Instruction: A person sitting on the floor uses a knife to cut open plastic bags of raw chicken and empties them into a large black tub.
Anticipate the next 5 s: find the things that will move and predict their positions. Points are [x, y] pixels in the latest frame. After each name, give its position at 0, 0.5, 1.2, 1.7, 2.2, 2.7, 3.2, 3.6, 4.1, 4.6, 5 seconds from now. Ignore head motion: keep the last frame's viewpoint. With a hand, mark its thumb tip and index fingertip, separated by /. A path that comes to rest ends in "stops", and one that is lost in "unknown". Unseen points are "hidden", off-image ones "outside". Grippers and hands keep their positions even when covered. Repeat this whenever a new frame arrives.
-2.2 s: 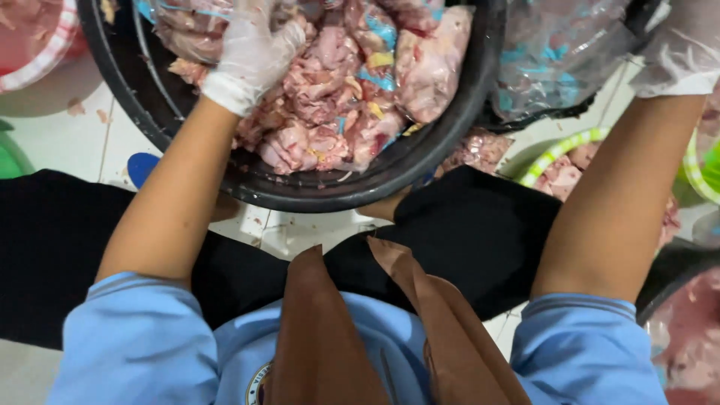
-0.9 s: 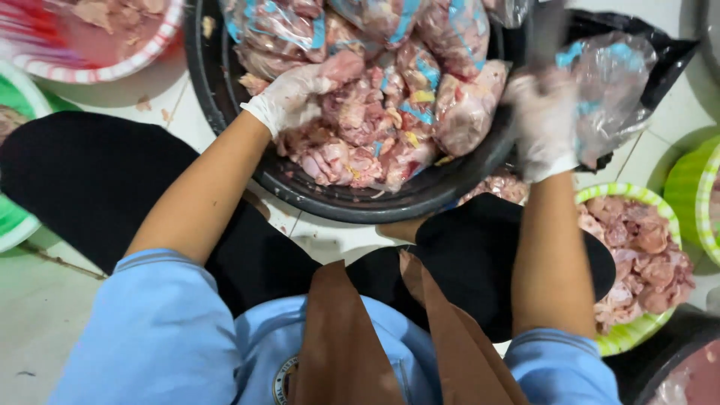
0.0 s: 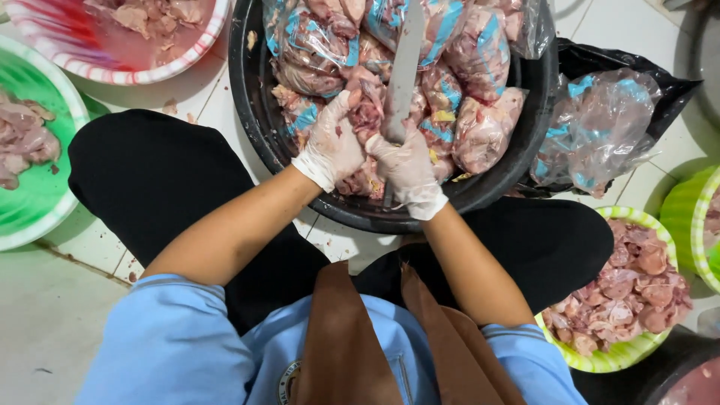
large steel knife: [401, 90] [411, 94] [358, 104] [416, 103] [367, 125] [356, 120] [384, 99] [400, 99] [399, 102] [403, 107] [371, 113]
raw chicken piece: [364, 106] [379, 133] [357, 129] [368, 127] [363, 137] [356, 142] [359, 133] [365, 134] [359, 125] [363, 130] [361, 141]
left hand: [363, 85]/[378, 86] [373, 144]/[373, 129] [380, 133]/[371, 120] [368, 132]/[362, 116] [370, 145]/[375, 125] [370, 139]/[368, 125] [370, 136]/[368, 118] [373, 141]/[376, 122] [358, 134]/[354, 122] [369, 139]/[372, 121] [370, 145]/[374, 129]
right hand: [366, 136]/[378, 123] [395, 139]/[390, 135] [371, 130]/[373, 106] [430, 111]/[402, 148] [381, 127]/[382, 117] [364, 138]/[370, 127] [390, 120]/[387, 122] [406, 108]/[394, 115] [412, 132]/[404, 95] [415, 123]/[399, 143] [380, 134]/[385, 116]

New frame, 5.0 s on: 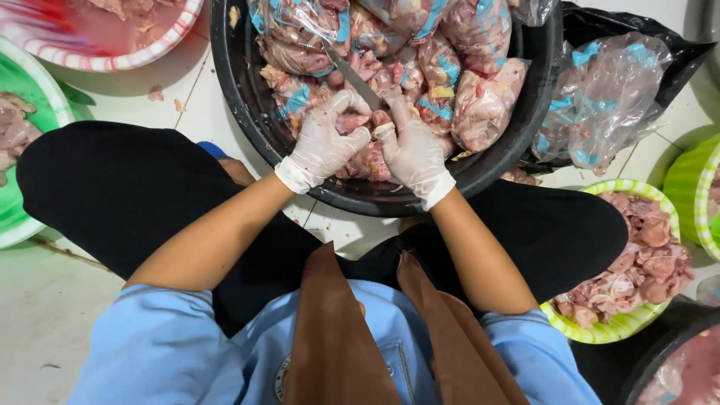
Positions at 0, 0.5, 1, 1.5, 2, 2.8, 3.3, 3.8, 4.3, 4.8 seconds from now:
large steel knife: [364, 91] [393, 83] [408, 97] [357, 124] [426, 96] [388, 96] [494, 74] [475, 80] [456, 94] [420, 104]
raw chicken piece: [356, 123] [366, 130] [360, 134] [347, 151] [359, 145] [355, 141] hidden hidden hidden hidden
raw chicken piece with yellow fat: hidden hidden hidden hidden hidden [368, 151] [368, 151] [368, 151] [391, 140] [437, 164]
left hand: [365, 126]/[369, 109] [384, 128]/[377, 116] [363, 109]/[379, 106] [364, 120]/[373, 121] [362, 108]/[363, 117] [363, 142]/[365, 119] [239, 35]/[224, 25] [332, 132]/[352, 122] [370, 131]/[370, 103] [384, 148]/[386, 120]
right hand: [376, 114]/[380, 94] [403, 96]/[377, 113] [415, 110]/[396, 100] [369, 143]/[370, 111] [442, 104]/[408, 125] [402, 113]/[393, 109] [507, 76]/[478, 73] [465, 84]/[459, 85] [448, 101]/[440, 93] [403, 128]/[406, 131]

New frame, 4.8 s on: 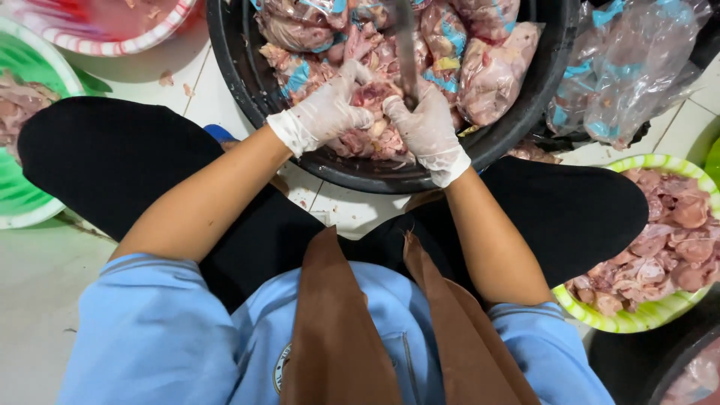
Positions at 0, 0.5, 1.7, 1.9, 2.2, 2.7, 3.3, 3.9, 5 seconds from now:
large steel knife: [407, 70] [404, 66] [393, 65] [444, 50] [380, 68] [405, 57] [416, 65] [392, 72] [394, 76]
raw chicken piece with yellow fat: [374, 101] [339, 83] [334, 72] [316, 60] [322, 56] [342, 76] [326, 60] [329, 66] [334, 62]
left hand: [372, 118]/[371, 87] [363, 97]/[367, 67] [359, 88]/[368, 69] [358, 83]/[363, 60] [345, 91]/[364, 54] [359, 104]/[370, 84] [360, 73]/[364, 56] [358, 106]/[359, 59] [360, 80]/[366, 58]
right hand: [390, 96]/[394, 99] [387, 82]/[378, 97] [400, 77]/[396, 103] [448, 51]/[425, 79] [393, 87]/[385, 63] [408, 74]/[392, 84] [388, 94]/[391, 102] [403, 86]/[380, 99] [368, 107]/[378, 84]

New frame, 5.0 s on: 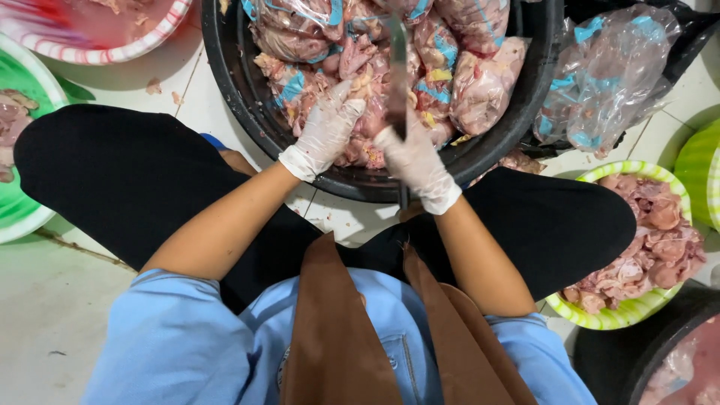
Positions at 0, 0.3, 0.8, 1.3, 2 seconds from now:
large steel knife: [397, 92] [413, 98] [378, 92] [371, 86] [430, 75]
raw chicken piece with yellow fat: [369, 97] [371, 104] [356, 110] [357, 113] [365, 109]
left hand: [365, 96]/[370, 75] [377, 99]/[373, 78] [358, 133]/[348, 101] [371, 134]/[369, 106] [360, 128]/[370, 118]
right hand: [373, 123]/[381, 100] [384, 117]/[389, 123] [378, 113]/[382, 88] [365, 118]/[367, 106] [429, 68]/[404, 91]

